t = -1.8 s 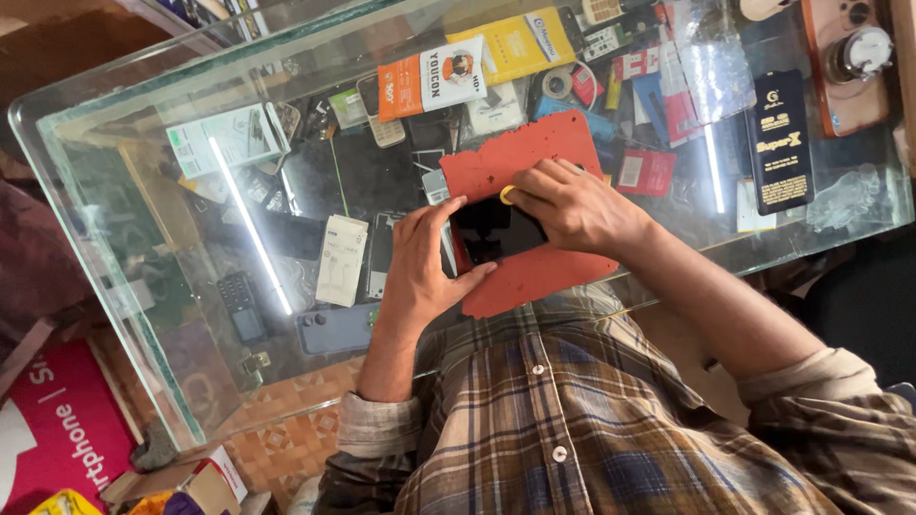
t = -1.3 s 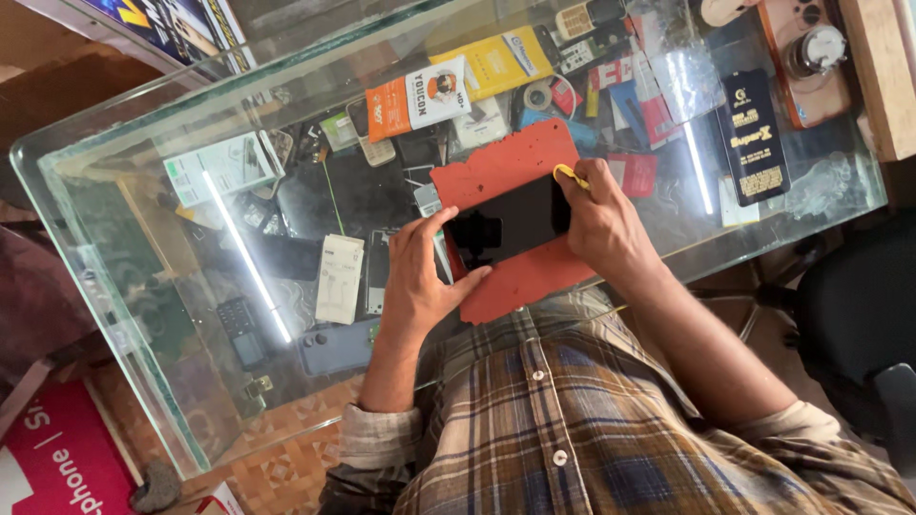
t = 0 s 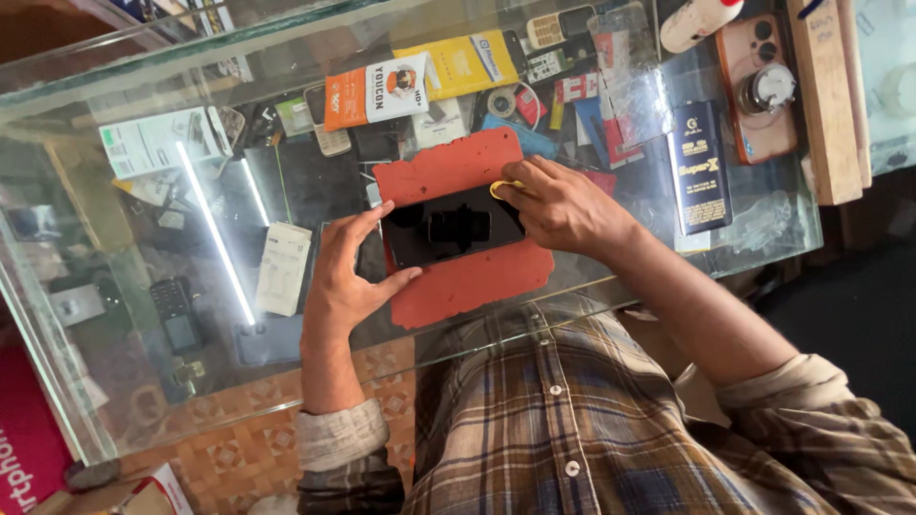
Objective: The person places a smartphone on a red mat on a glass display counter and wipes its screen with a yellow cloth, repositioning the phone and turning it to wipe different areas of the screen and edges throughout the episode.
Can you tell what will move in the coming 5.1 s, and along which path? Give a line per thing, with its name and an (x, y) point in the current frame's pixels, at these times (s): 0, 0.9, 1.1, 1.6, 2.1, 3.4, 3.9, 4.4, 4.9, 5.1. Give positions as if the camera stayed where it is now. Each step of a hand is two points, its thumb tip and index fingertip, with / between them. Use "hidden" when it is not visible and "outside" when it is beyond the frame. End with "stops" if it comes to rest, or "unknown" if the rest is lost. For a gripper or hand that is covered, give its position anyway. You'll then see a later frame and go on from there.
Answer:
yellow cloth: (502, 187) (498, 184) (505, 182) (542, 185) (532, 205) (539, 237) (544, 237) (510, 192) (496, 177) (486, 165)
left hand: (418, 269)/(384, 206) (426, 270)/(394, 203) (427, 271)/(394, 203) (432, 273)/(398, 204) (429, 272)/(395, 205) (429, 268)/(395, 202) (440, 287)/(389, 210) (472, 265)/(423, 217) (488, 231)/(445, 195) (474, 224)/(446, 197)
right hand: (520, 208)/(497, 188) (518, 207)/(505, 186) (515, 203)/(501, 184) (557, 214)/(535, 188) (545, 238)/(531, 205) (550, 271)/(534, 236) (551, 268)/(541, 236) (510, 201)/(509, 179) (501, 202)/(491, 174) (497, 192)/(485, 162)

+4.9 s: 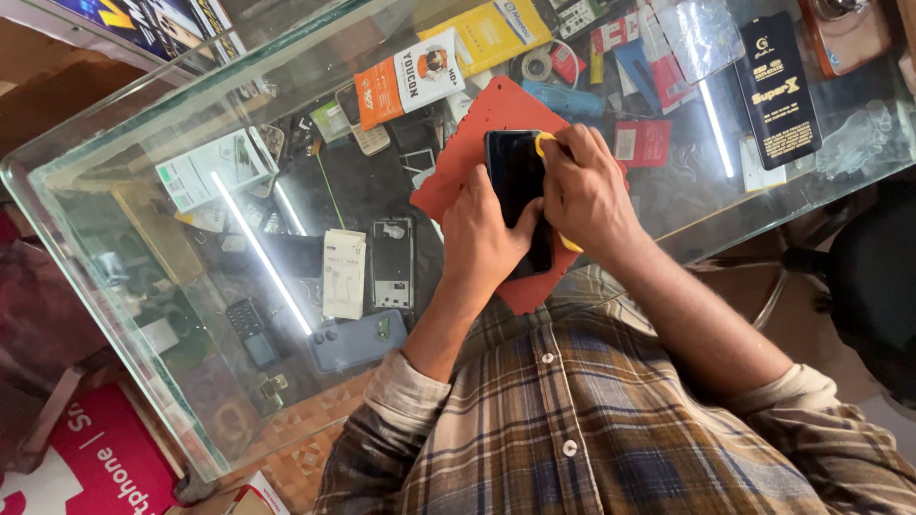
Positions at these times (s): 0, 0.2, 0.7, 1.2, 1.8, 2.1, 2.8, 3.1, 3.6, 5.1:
yellow cloth: (544, 145) (532, 134) (541, 136) (541, 137) (542, 150) (542, 170) (541, 152) (543, 156) (538, 151) (539, 199)
left hand: (542, 203)/(492, 173) (526, 198)/(493, 175) (518, 196)/(499, 172) (515, 195)/(497, 176) stops
right hand: (553, 170)/(538, 142) (547, 160)/(531, 131) (550, 163)/(540, 130) (545, 164)/(538, 133) (546, 176)/(539, 146) (549, 194)/(538, 161) (545, 184)/(534, 156) (548, 183)/(537, 158) (547, 192)/(535, 152) (549, 225)/(537, 184)

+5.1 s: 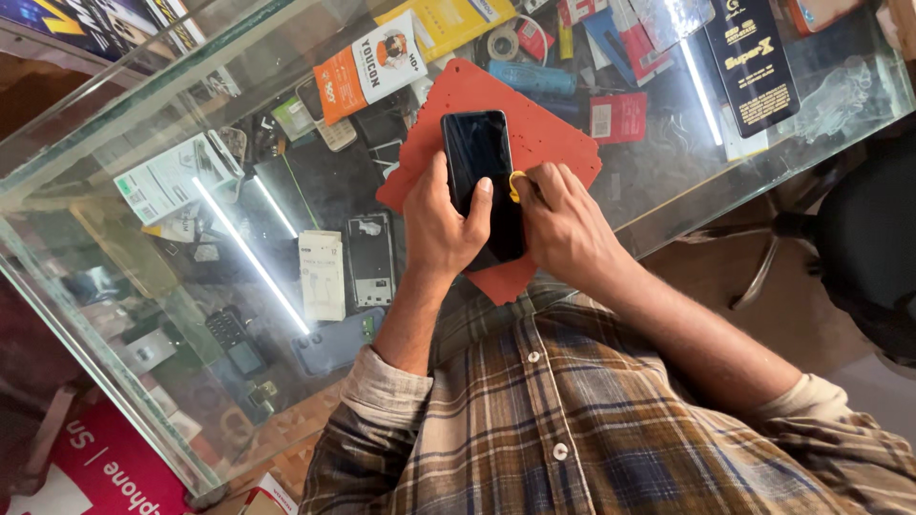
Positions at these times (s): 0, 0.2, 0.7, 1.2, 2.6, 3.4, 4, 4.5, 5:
yellow cloth: (515, 183) (514, 180) (516, 174) (515, 172) (514, 155) (519, 181) (517, 188) (519, 197) (524, 211)
right hand: (528, 210)/(512, 169) (529, 205)/(513, 170) (526, 200)/(514, 159) (522, 199)/(513, 158) (521, 195)/(511, 151) (532, 211)/(517, 171) (534, 223)/(516, 182) (536, 238)/(519, 197) (539, 236)/(521, 196)

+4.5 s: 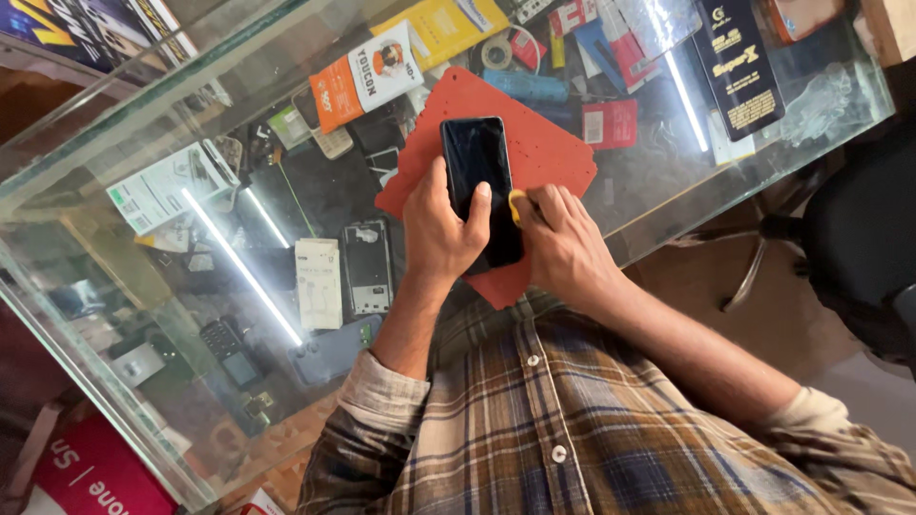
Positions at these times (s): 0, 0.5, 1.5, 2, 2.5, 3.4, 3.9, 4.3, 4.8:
black smartphone: (482, 192) (483, 189) (475, 151) stops
red rubber mat: (485, 185) (487, 183) (480, 163) stops
yellow cloth: (515, 203) (520, 217) (507, 190) (510, 190) (511, 211) (507, 239) (501, 232) (491, 231) (490, 232)
left hand: (484, 183)/(462, 173) (486, 180)/(466, 162) (474, 143)/(439, 110) stops
right hand: (533, 243)/(515, 202) (536, 241)/(518, 201) (525, 217)/(505, 181) (533, 230)/(511, 191) (533, 231)/(507, 194) (540, 262)/(506, 235) (526, 264)/(502, 231) stops

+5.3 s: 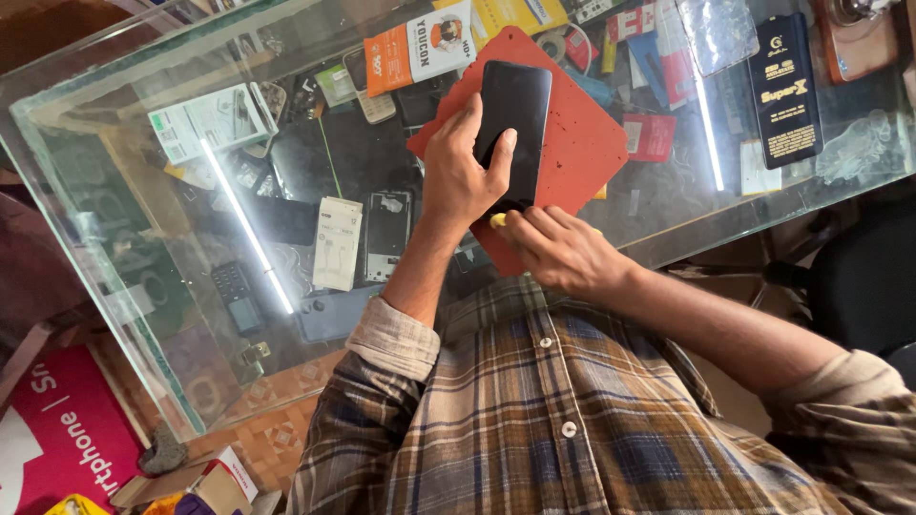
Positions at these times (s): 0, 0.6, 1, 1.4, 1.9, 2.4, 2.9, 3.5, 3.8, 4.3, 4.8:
yellow cloth: (499, 220) (518, 220) (531, 222) (535, 213) (541, 115) (541, 82) (539, 100) (541, 100) (540, 103) (542, 105) (560, 124)
right hand: (531, 252)/(506, 219) (541, 253)/(518, 218) (551, 254)/(533, 220) (553, 238)/(535, 207) (539, 159)/(539, 106) (538, 128)/(536, 76) (545, 119)/(536, 82) (561, 118)/(540, 79) (562, 118)/(537, 82) (564, 120)/(537, 83) (582, 115)/(564, 92)

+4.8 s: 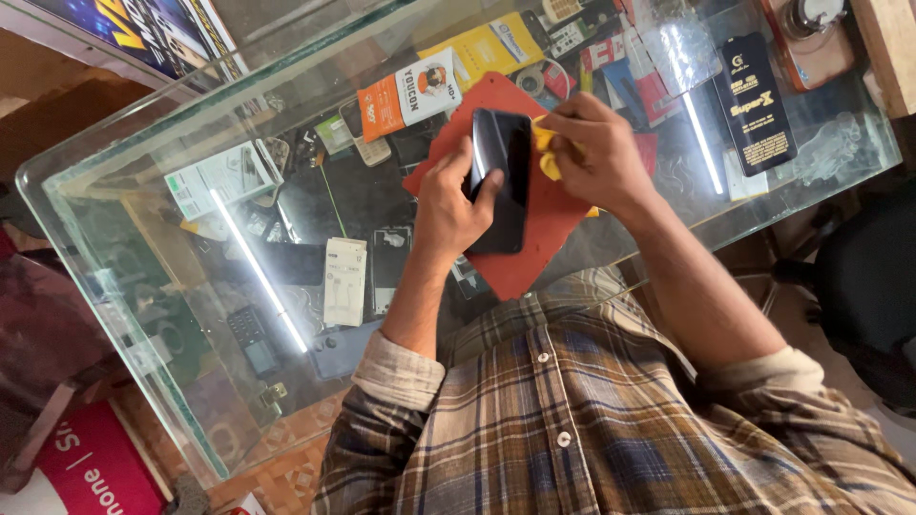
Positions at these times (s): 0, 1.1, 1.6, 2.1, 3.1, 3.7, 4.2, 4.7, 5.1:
black smartphone: (498, 180) (495, 208) stops
yellow cloth: (547, 150) (501, 186) (451, 203) (359, 231) (373, 232) (445, 226) (512, 215) (503, 223) (496, 193)
white squeeze bottle with red cap: hidden outside outside (593, 184) (628, 144) (638, 19) stops
left hand: (499, 175)/(475, 137) (492, 191)/(491, 190) (437, 219)/(427, 191) (348, 251)/(335, 223) (360, 254)/(358, 236) (427, 253)/(427, 225) (453, 247)/(467, 239) (479, 260)/(432, 210) (488, 246)/(474, 242)
right hand: (566, 141)/(547, 121) (667, 22)/outside outside (578, 203)/(590, 157) (625, 158)/(654, 117) (630, 55)/(688, 9) (568, 176)/(570, 191) (562, 222)/(586, 118) (560, 209)/(555, 194)

